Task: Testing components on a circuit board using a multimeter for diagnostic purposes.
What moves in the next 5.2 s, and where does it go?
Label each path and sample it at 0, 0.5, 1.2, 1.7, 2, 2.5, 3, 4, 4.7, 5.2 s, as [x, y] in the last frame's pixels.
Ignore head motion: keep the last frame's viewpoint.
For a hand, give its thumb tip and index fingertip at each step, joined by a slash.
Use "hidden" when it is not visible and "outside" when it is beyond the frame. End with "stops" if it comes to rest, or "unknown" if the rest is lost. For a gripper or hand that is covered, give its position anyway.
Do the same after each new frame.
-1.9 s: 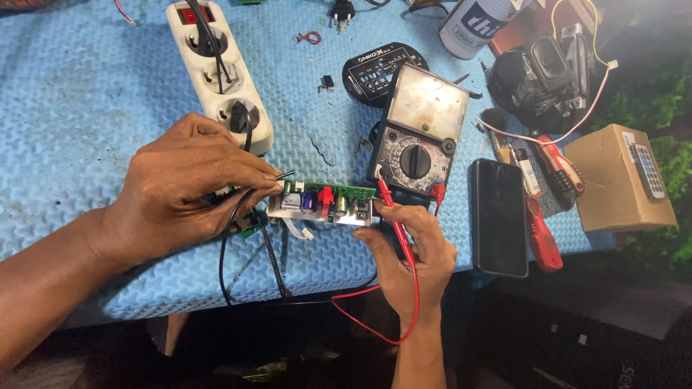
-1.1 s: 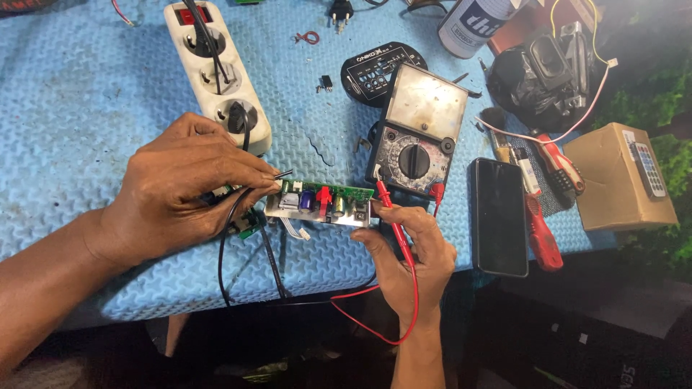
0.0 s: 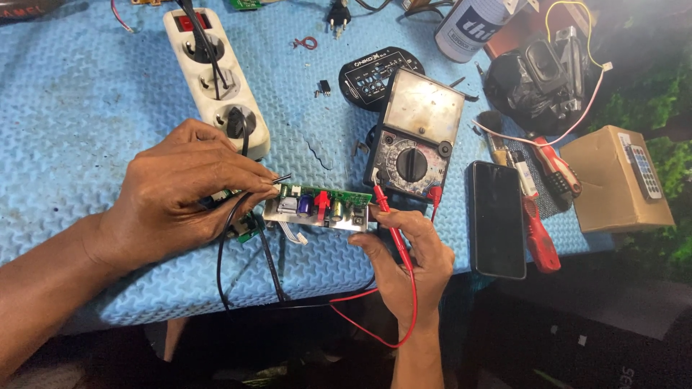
green circuit board with metal heatsink: [318, 206] [319, 207] [320, 211] [322, 223] [324, 217] [331, 193] [324, 197] [327, 191] stops
red multimeter probe: [391, 226] [392, 226] [393, 228] [393, 244] [390, 257] [356, 243] [374, 258] [394, 242] [369, 267] [362, 266]
black multimeter probe lead: [272, 183] [274, 183] [274, 183] [279, 188] [276, 187] [276, 209] [292, 228] [302, 237] [289, 217] [286, 209]
left hand: [270, 193]/[270, 186] [269, 192]/[270, 189] [266, 195]/[271, 188] [261, 201]/[274, 197] [260, 204]/[270, 197] [281, 226]/[275, 217] [302, 245]/[298, 232] [290, 251]/[305, 245] [294, 235]/[299, 218] [289, 223]/[288, 214]
right hand: [351, 238]/[383, 222] [352, 239]/[383, 222] [350, 246]/[382, 225] [345, 260]/[378, 247] [344, 261]/[376, 261] [332, 241]/[341, 251] [351, 249]/[357, 252] [391, 245]/[375, 229] [358, 267]/[342, 258] [348, 273]/[333, 260]

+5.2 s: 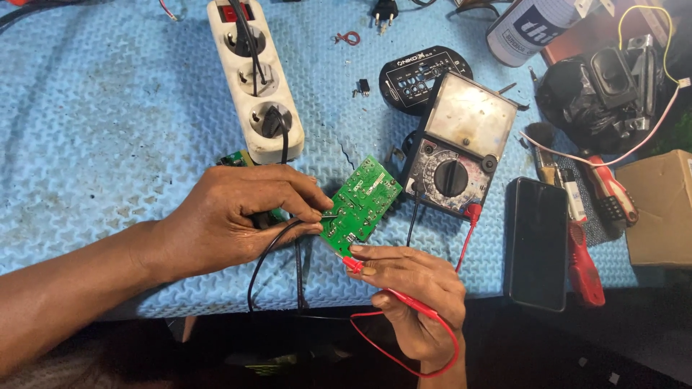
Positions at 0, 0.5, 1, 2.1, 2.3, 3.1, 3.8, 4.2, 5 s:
red multimeter probe: [391, 290] [408, 268] [390, 268] [381, 270] [380, 271] [377, 271] [378, 275] [375, 275] [387, 266]
right hand: [377, 296]/[360, 279] [395, 268]/[391, 258] [370, 263]/[367, 258] [358, 263]/[361, 256] [356, 264]/[358, 259] [353, 263]/[354, 259] [355, 268]/[358, 263] [351, 269]/[354, 262] [347, 261]/[369, 256]

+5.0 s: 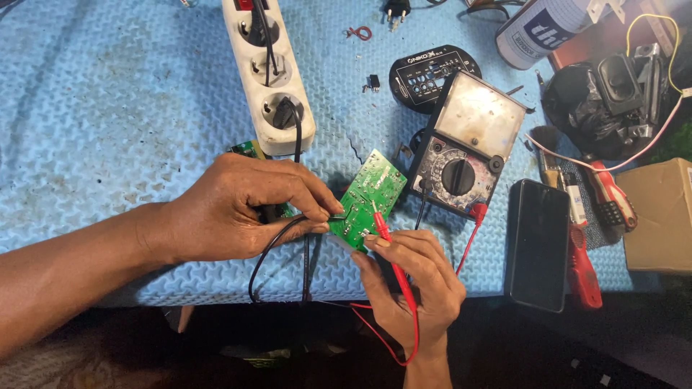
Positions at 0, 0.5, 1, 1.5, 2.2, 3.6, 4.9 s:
green circuit board with metal heatsink: [368, 201] [390, 192] [402, 179] [396, 171] [390, 162] [399, 190] [366, 216]
red multimeter probe: [395, 259] [444, 226] [473, 175] [472, 169] [443, 162] [442, 149] [410, 240]
black multimeter probe lead: [324, 218] [338, 210] [357, 166] [354, 185] [344, 176] [334, 175] [299, 218]
left hand: [321, 232]/[327, 224] [342, 230]/[346, 218] [356, 182]/[357, 169] [356, 203]/[349, 191] [351, 193]/[351, 177] [339, 193]/[335, 179] [316, 214]/[315, 227]
right hand: [354, 253]/[377, 249] [404, 222]/[426, 211] [434, 169]/[454, 147] [442, 160]/[465, 148] [419, 167]/[430, 149] [414, 160]/[417, 140] [364, 250]/[393, 221]

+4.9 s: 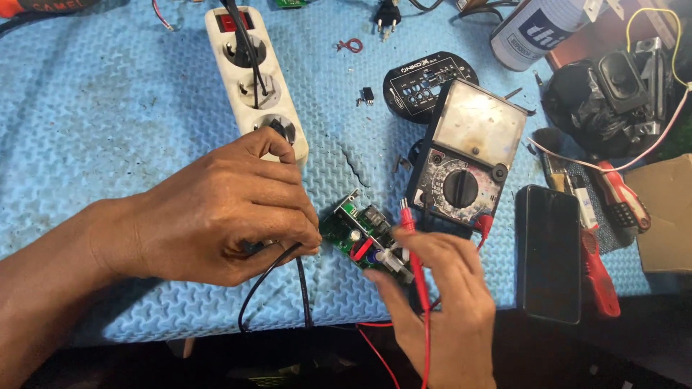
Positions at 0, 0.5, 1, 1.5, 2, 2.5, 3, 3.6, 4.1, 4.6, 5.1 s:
green circuit board with metal heatsink: [367, 238] [362, 223] [349, 210] [350, 202] [350, 202] [350, 204] [349, 203] [357, 210] stops
red multimeter probe: [414, 259] [410, 241] [385, 203] [433, 290] [403, 267] [456, 260] [459, 265] [448, 282] [433, 289] stops
black multimeter probe lead: [294, 247] [289, 253] [287, 247] [279, 252] [283, 251] [285, 237] [270, 241] [282, 247] [290, 247] [290, 250] [290, 252]
left hand: [313, 241]/[312, 256] [307, 249]/[308, 262] [306, 244]/[308, 255] [294, 236]/[298, 254] [300, 237]/[292, 249] [300, 230]/[310, 222] [294, 223]/[313, 223] [311, 228]/[325, 235] [315, 236]/[329, 239] stops
right hand: [367, 272]/[395, 240] [401, 239]/[388, 232] [383, 194]/[361, 196] [397, 278]/[405, 267] [392, 258]/[377, 250] [447, 254]/[441, 233] [451, 261]/[444, 237] [452, 291]/[438, 257] [442, 288]/[412, 270] [438, 283]/[408, 268] [434, 282]/[405, 270]

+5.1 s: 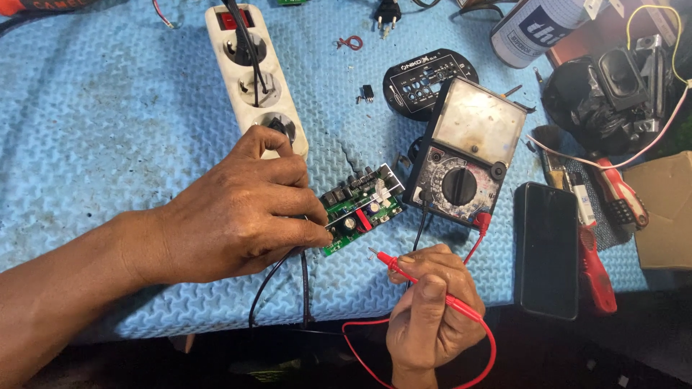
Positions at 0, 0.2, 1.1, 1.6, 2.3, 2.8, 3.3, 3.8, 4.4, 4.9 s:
red multimeter probe: [429, 286] [430, 287] [428, 288] [409, 277] [399, 266] [407, 264] [429, 267] [430, 271] stops
black multimeter probe lead: [292, 252] [294, 252] [293, 263] [331, 260] [338, 264] [342, 260] [325, 247] [265, 207] [257, 219] [262, 220]
left hand: [319, 236]/[331, 242] [322, 239]/[331, 242] [325, 241]/[321, 252] [330, 259]/[331, 261] [328, 262]/[330, 260] [330, 267]/[330, 259] [329, 255]/[316, 247] [237, 233]/[234, 207] [242, 240]/[213, 216] [251, 241]/[218, 217]
right hand: [433, 281]/[405, 268] [436, 279]/[405, 270] [432, 279]/[406, 271] [355, 275]/[377, 271] [345, 268]/[367, 266] [353, 266]/[376, 267] [376, 262]/[404, 269] [391, 265]/[405, 268] [401, 267]/[411, 264] [405, 266]/[412, 266]

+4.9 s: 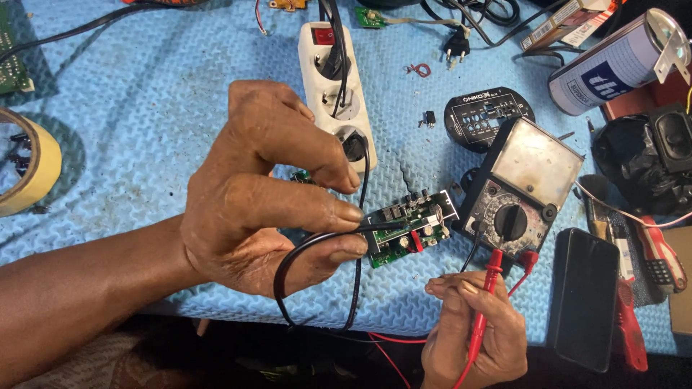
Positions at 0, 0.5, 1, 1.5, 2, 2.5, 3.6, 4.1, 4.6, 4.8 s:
left hand: [355, 244]/[341, 219] [361, 245]/[344, 221] [359, 244]/[342, 223] [362, 242]/[344, 215] [361, 238]/[338, 211] [363, 240]/[342, 213] [371, 236]/[344, 213] [380, 242]/[354, 215] stops

